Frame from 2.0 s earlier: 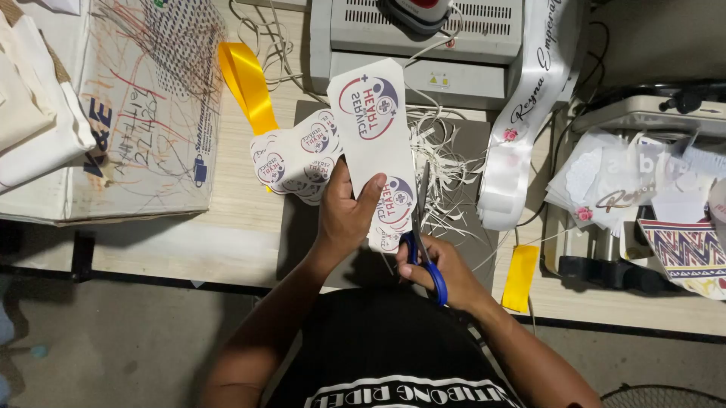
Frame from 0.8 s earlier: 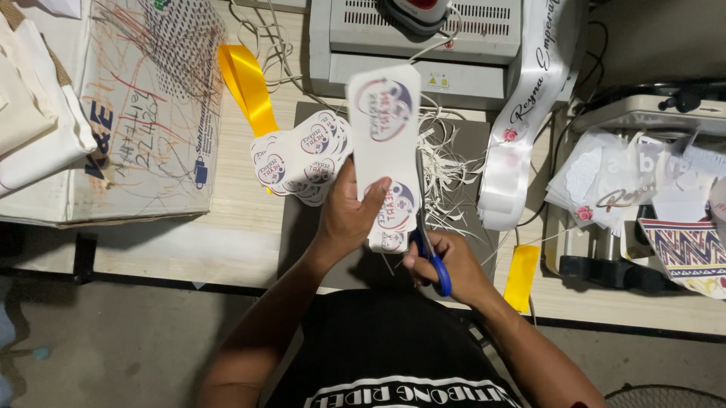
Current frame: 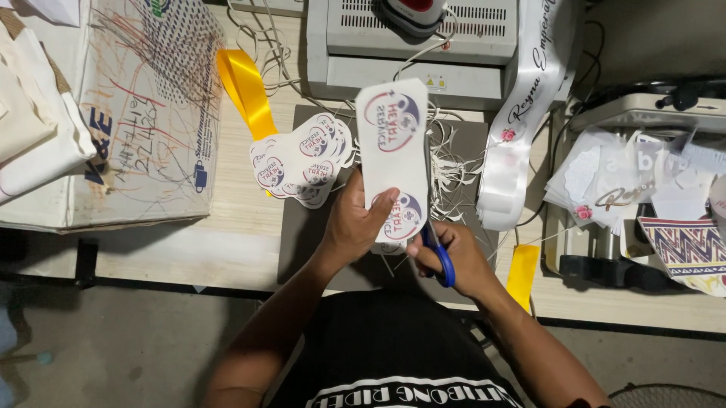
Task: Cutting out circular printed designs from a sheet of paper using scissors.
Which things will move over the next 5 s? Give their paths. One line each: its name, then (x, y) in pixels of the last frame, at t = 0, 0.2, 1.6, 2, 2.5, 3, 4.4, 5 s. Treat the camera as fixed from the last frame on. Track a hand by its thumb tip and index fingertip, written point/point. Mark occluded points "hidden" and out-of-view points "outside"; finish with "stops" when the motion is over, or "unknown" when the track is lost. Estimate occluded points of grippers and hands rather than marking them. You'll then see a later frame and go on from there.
blue-handled scissors: (433, 233) (439, 229) (463, 205) (472, 208) (479, 209) (485, 195) (426, 222) (431, 230)
paper strip with two heart logos: (395, 161) (402, 170) (401, 187) (396, 191) (388, 194) (395, 228) (340, 191) (342, 150)
left hand: (396, 193)/(392, 168) (402, 200)/(399, 173) (390, 214)/(400, 183) (381, 218)/(394, 185) (376, 217)/(389, 184) (379, 246)/(395, 223) (400, 203)/(400, 192) (387, 196)/(393, 187)
right hand: (408, 249)/(417, 253) (412, 241)/(410, 238) (447, 235)/(457, 240) (462, 241)/(477, 246) (472, 243)/(491, 249) (464, 223)/(461, 213) (411, 258)/(414, 255) (425, 265)/(432, 266)

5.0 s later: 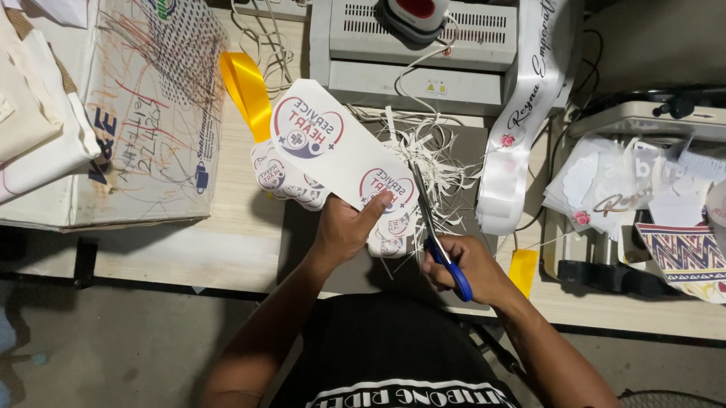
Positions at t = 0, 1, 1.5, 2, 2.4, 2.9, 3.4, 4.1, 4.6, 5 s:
blue-handled scissors: (431, 232) (425, 244) (425, 235) (426, 231) (427, 231) (432, 230) (434, 232) (441, 226) (448, 208) (452, 206)
paper strip with two heart logos: (344, 152) (368, 136) (382, 148) (381, 148) (382, 149) (392, 163) (393, 164) (406, 176) (414, 191) (410, 191)
left hand: (388, 198)/(394, 189) (383, 188)/(390, 177) (391, 199)/(395, 185) (391, 198)/(396, 189) (391, 200)/(398, 190) (400, 211)/(406, 204) (401, 213)/(405, 209) (408, 225)/(412, 218) (410, 236)/(416, 228) (403, 237)/(411, 229)
right hand: (424, 267)/(431, 269) (416, 282)/(424, 280) (414, 270)/(418, 267) (411, 263)/(420, 268) (413, 269)/(418, 264) (410, 254)/(419, 259) (408, 256)/(414, 259) (413, 241)/(414, 246) (426, 235)/(425, 231) (431, 234)/(443, 244)

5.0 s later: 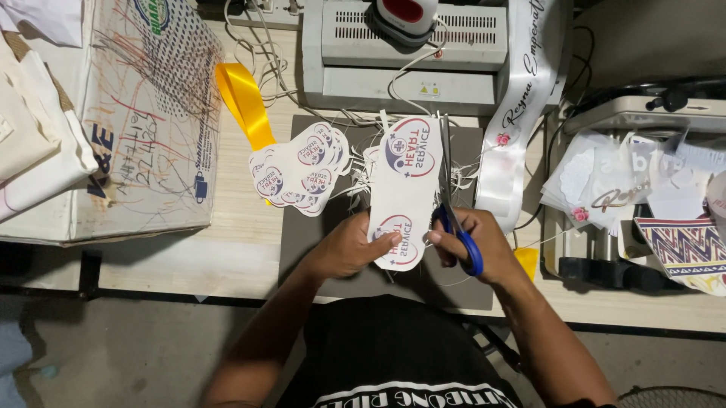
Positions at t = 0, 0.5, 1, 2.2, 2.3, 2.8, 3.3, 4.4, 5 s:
blue-handled scissors: (447, 206) (470, 208) (480, 205) (453, 213) (452, 213) (453, 215) (452, 212) (459, 229) (466, 207)
paper strip with two heart logos: (404, 193) (388, 202) (389, 210) (287, 172) stops
paper strip with two heart logos: (385, 246) (385, 246) (385, 246) (385, 246) (385, 246) (385, 246) (375, 208) (376, 236) (349, 237)
left hand: (399, 239)/(407, 230) (371, 242)/(382, 231) (371, 246)/(382, 236) (277, 189)/(272, 187) (277, 188)/(271, 187) (334, 208)/(328, 196) (396, 238)/(397, 226) (368, 238)/(370, 237) (381, 251)/(367, 202)
right hand: (427, 235)/(439, 245) (462, 244)/(479, 247) (473, 248)/(484, 248) (438, 230)/(452, 224) (438, 232)/(453, 222) (444, 229)/(462, 226) (446, 228)/(462, 225) (450, 220)/(438, 226) (435, 226)/(435, 222)

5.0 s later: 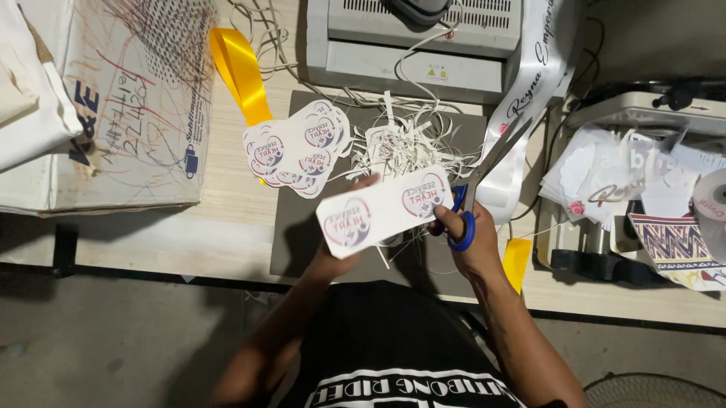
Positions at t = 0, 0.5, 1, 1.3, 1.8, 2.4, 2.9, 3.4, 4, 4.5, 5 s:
blue-handled scissors: (471, 190) (482, 178) (447, 199) (409, 224) (407, 224) (415, 225) (425, 224) (419, 224) (420, 227) (423, 226) (428, 235)
paper strip with two heart logos: (386, 210) (405, 231) (346, 164) (325, 141) (337, 149) (334, 137) (352, 140) (373, 150) (373, 150) (388, 160) (392, 170)
left hand: (383, 232)/(371, 180) (365, 228)/(402, 227) (371, 192)/(373, 184) (372, 177)/(366, 166) (387, 181)/(385, 172) (384, 183)/(383, 171) (378, 191)/(376, 167) (391, 205)/(390, 180) (392, 206)/(394, 185) (383, 174)/(376, 146) (391, 191)/(384, 166)
right hand: (438, 208)/(438, 205) (448, 198)/(454, 189) (420, 219)/(425, 205) (392, 258)/(392, 245) (388, 256)/(391, 251) (407, 257)/(410, 257) (414, 265)/(417, 256) (405, 260)/(409, 254) (403, 254)/(413, 259) (402, 257)/(411, 257) (403, 257)/(402, 247)

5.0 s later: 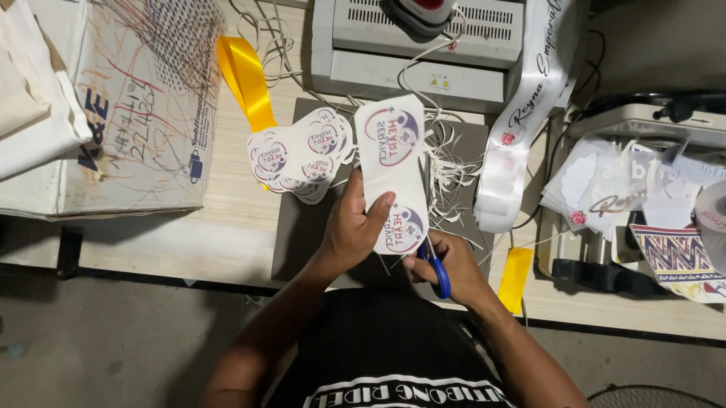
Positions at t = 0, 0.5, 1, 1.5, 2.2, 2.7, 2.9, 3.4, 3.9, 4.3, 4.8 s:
blue-handled scissors: (430, 240) (434, 244) (439, 251) (440, 226) (442, 230) (446, 219) (448, 215) (457, 218) (472, 219) (481, 214) (476, 183)
paper strip with two heart logos: (394, 176) (397, 182) (404, 190) (408, 199) (410, 203) (405, 210) (406, 212) (393, 212) (382, 214) (381, 221) (398, 186)
left hand: (393, 196)/(386, 171) (395, 202)/(390, 170) (401, 210)/(398, 181) (402, 215)/(401, 189) (404, 219)/(403, 186) (398, 225)/(408, 193) (399, 227)/(409, 197) (384, 225)/(390, 184) (372, 224)/(370, 181) (374, 229)/(386, 196) (330, 161)/(371, 150)
right hand: (405, 261)/(403, 252) (412, 259)/(406, 253) (408, 254)/(406, 238) (414, 250)/(410, 232) (413, 247)/(408, 230) (427, 250)/(432, 247) (426, 246)/(428, 240) (445, 250)/(452, 252) (470, 253)/(483, 256) (471, 252)/(478, 248) (446, 194)/(439, 191)

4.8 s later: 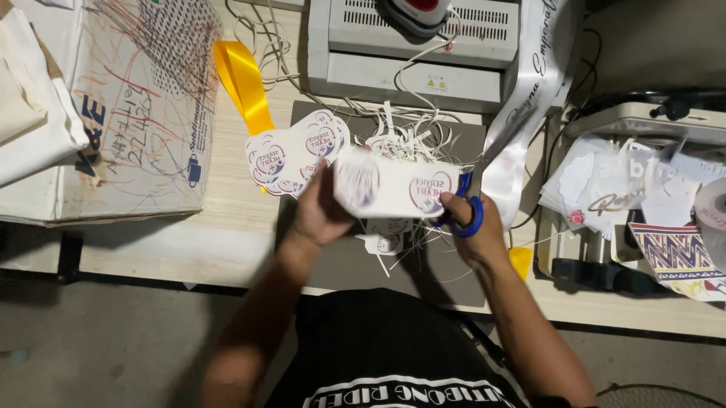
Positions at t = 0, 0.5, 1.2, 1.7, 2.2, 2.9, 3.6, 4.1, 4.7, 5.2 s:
blue-handled scissors: (474, 184) (429, 203) (412, 224) (423, 228) (416, 236) (417, 232) (422, 228) (429, 222) (440, 219) (443, 211)
paper strip with two heart logos: (396, 187) (338, 184) (329, 179) (334, 146) (355, 138) (367, 147) (383, 157) (393, 170) (407, 182) (411, 186)
left hand: (328, 162)/(370, 151) (385, 189)/(380, 165) (385, 188)/(380, 161) (378, 192)/(378, 176) (377, 189)/(377, 176) (385, 192)/(384, 174) (396, 206)/(396, 194) (402, 220)/(406, 216) (410, 229)/(414, 222) (409, 232)/(412, 213)
right hand: (445, 195)/(438, 192) (405, 228)/(405, 222) (402, 257)/(403, 254) (421, 267)/(425, 265) (408, 273)/(415, 274) (407, 264)/(417, 267) (406, 254)/(415, 260) (407, 250)/(407, 240) (414, 236)/(410, 231) (420, 235)/(421, 234)

